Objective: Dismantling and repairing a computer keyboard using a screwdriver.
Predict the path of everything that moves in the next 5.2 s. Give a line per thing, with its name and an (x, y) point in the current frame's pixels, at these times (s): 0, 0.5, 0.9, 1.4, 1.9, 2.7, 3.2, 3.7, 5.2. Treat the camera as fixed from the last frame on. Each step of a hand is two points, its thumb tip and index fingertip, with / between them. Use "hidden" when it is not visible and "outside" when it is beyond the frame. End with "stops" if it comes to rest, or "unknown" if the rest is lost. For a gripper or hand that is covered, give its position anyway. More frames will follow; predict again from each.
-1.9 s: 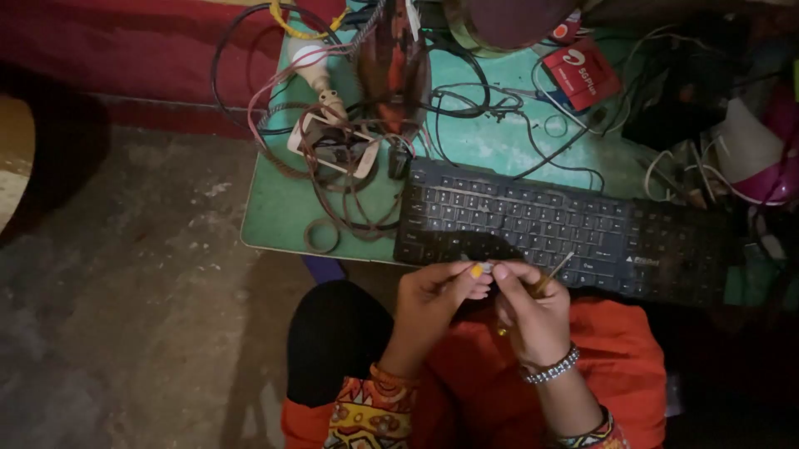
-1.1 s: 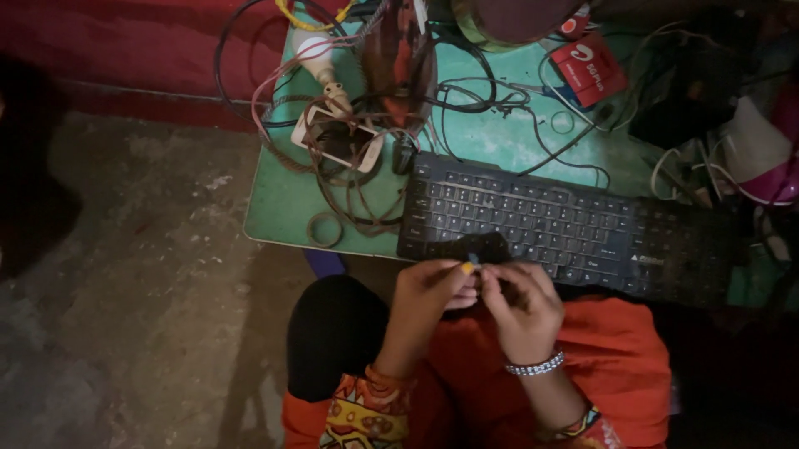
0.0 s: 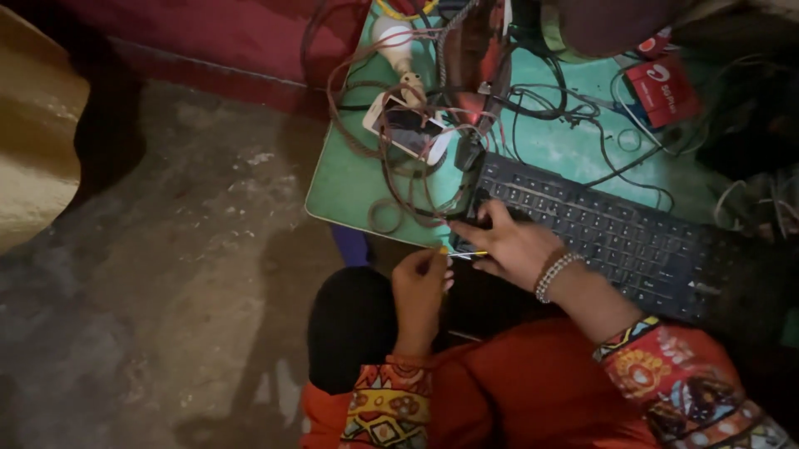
yellow-handled screwdriver: (481, 254) (480, 259) (482, 268) (474, 269) (472, 269) (475, 270) (476, 271) (480, 274) (474, 297)
left hand: (443, 254)/(447, 253) (450, 253)/(448, 251) (454, 247)/(453, 251) (452, 249)/(450, 240) (459, 247)/(455, 239) (462, 251)/(456, 237) (466, 247)/(454, 235) (445, 249)/(437, 235) (454, 248)/(450, 240)
right hand: (481, 267)/(450, 222) (483, 270)/(450, 221) (480, 270)/(470, 232) (474, 270)/(467, 237) (475, 270)/(465, 237) (477, 272)/(465, 236) (480, 269)/(471, 237) (486, 264)/(477, 245) (480, 296)/(475, 248)

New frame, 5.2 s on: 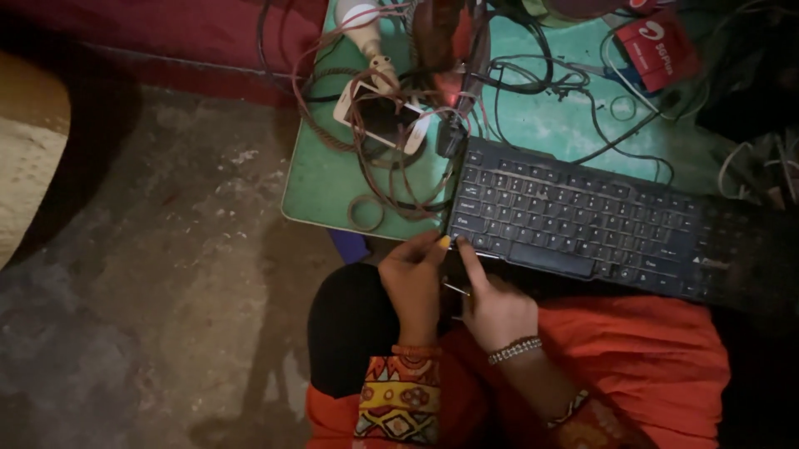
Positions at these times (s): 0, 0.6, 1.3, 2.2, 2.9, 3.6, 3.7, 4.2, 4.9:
black computer keyboard: (621, 226) (621, 226) (621, 226) (621, 226) (621, 226) (620, 208) (621, 202) (595, 191) (587, 186)
yellow-handled screwdriver: (466, 293) (469, 292) (483, 296) (502, 299) (512, 288) (516, 256) (515, 246) (518, 214) (539, 177)
left hand: (441, 242)/(436, 233) (440, 245)/(436, 234) (440, 242)/(436, 231) (441, 240)/(435, 233) (439, 245)/(435, 234) (434, 201)/(448, 202) (438, 189)/(453, 188) (447, 176)/(468, 168) (437, 169)/(467, 172)
right hand: (473, 290)/(462, 241) (473, 290)/(465, 238) (493, 298)/(481, 243) (509, 295)/(509, 245) (518, 292)/(513, 233) (496, 264)/(501, 219) (500, 257)/(506, 211) (504, 226)/(505, 186) (512, 197)/(517, 166)

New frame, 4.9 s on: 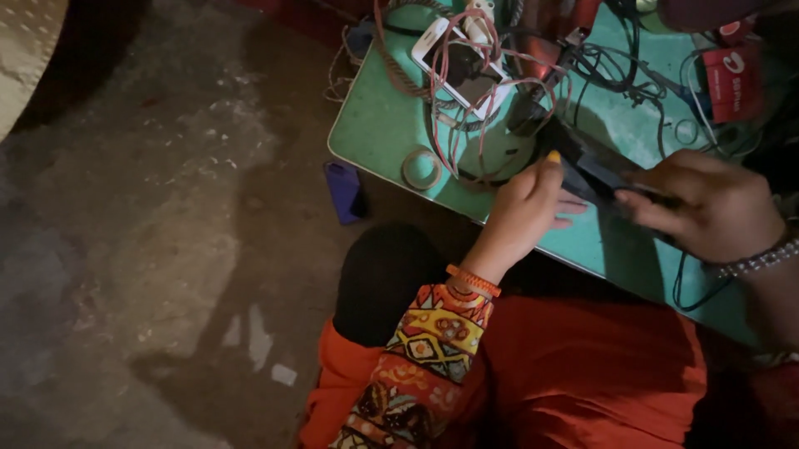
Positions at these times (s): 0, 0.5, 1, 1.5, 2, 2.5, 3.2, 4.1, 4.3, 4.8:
black computer keyboard: (668, 222) (663, 223) (665, 225) (663, 228) (671, 223) (689, 235) (676, 252) (679, 261) (678, 260) (672, 260)
yellow-handled screwdriver: (662, 200) (663, 195) (664, 195) (665, 199) (656, 205) (617, 230) (553, 254) (587, 330) (584, 330) (600, 334)
left hand: (555, 160)/(573, 173) (554, 158)/(576, 179) (554, 157)/(574, 179) (556, 160)/(573, 181) (552, 166)/(568, 182) (531, 166)/(552, 178) (524, 196)/(531, 198) (536, 190)/(532, 200) stops
right hand: (623, 211)/(637, 181) (624, 211)/(640, 189) (627, 211)/(640, 188) (624, 211)/(636, 188) (621, 219)/(631, 191) (586, 244)/(604, 217) (551, 249)/(564, 224) (589, 336)/(639, 296) (584, 337)/(633, 296) (597, 338)/(657, 303)

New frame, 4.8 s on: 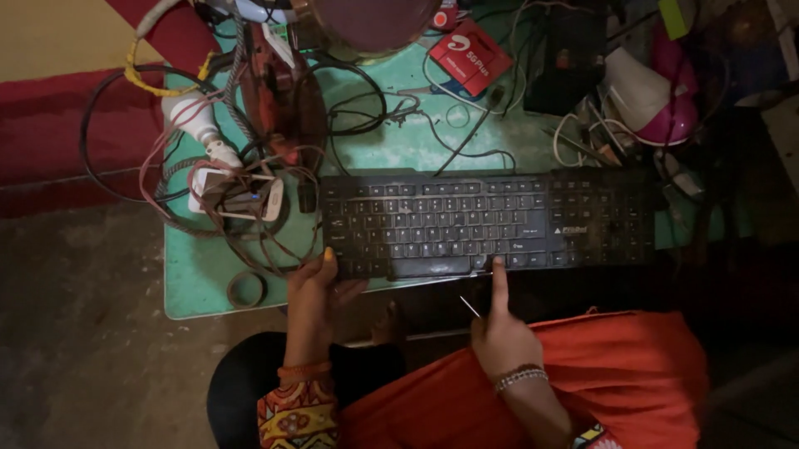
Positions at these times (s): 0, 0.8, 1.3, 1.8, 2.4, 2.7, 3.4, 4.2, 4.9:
yellow-handled screwdriver: (479, 317) (491, 317) (496, 311) (595, 292) (529, 306) (452, 307) (446, 289) (424, 289) (402, 292)
right hand: (482, 320)/(507, 261) (487, 318)/(522, 260) (497, 317)/(523, 259) (593, 267)/(596, 227) (524, 310)/(543, 258) (451, 310)/(463, 247) (451, 294)/(439, 241) (422, 298)/(419, 229) (406, 300)/(390, 240)

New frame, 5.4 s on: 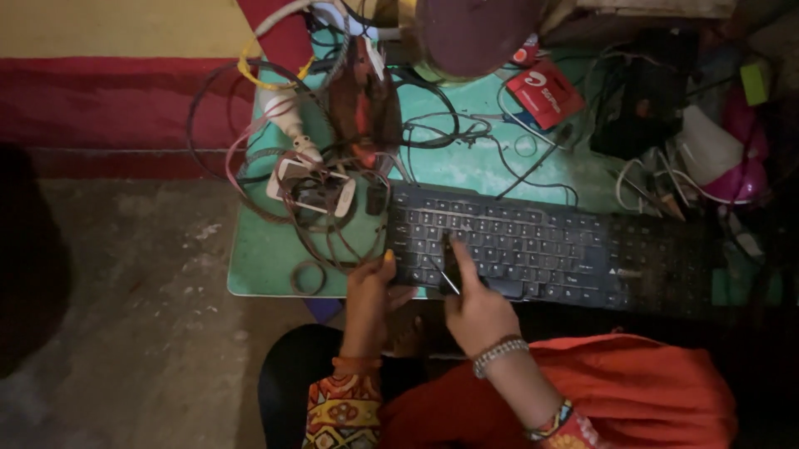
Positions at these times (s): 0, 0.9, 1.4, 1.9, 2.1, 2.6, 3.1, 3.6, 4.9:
black computer keyboard: (544, 252) (550, 252) (606, 45) (639, 188) (646, 220) (601, 244) (558, 245) (546, 245) (542, 243)
yellow-handled screwdriver: (458, 293) (543, 303) hidden hidden hidden (591, 309) (572, 302) (587, 302) (589, 305)
left hand: (388, 259)/(400, 259) (370, 255)/(390, 258) (350, 249)/(397, 248) (388, 264)/(413, 266) (408, 273)/(420, 263) (414, 278)/(417, 257) (405, 275)/(408, 263) stops
right hand: (454, 299)/(459, 238) (524, 277)/(475, 245) (692, 188)/(665, 78) unknown

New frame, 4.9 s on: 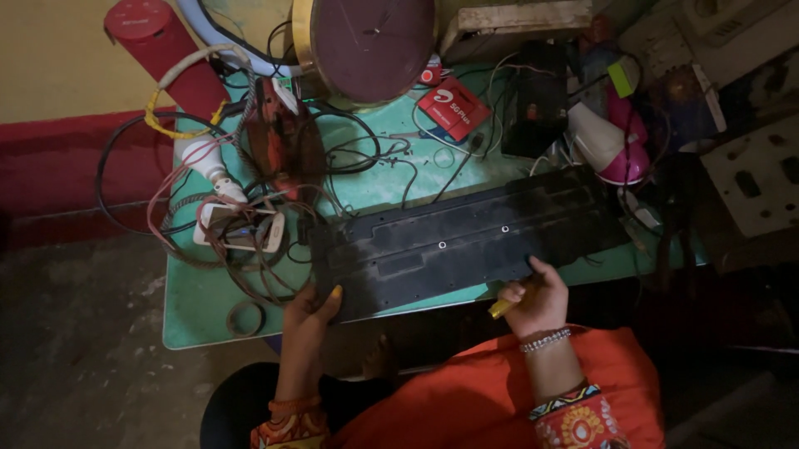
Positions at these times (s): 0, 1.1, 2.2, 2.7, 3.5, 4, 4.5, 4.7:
yellow-handled screwdriver: (519, 296) (520, 297) (533, 305) (534, 301) (563, 301) (656, 283) (637, 278) (635, 283)
left hand: (338, 292)/(341, 279) (336, 293)/(338, 276) (337, 287)/(339, 272) (336, 284)/(338, 272) (338, 271)/(327, 274) (333, 276)/(327, 284) (330, 276)/(323, 279) (326, 276)/(319, 280)
right hand: (535, 258)/(530, 264) (533, 256)/(529, 262) (551, 257)/(548, 264) (551, 259)/(554, 261) (553, 260)/(551, 271) (630, 253)/(624, 259) (614, 249)/(618, 254) (611, 257)/(615, 260)

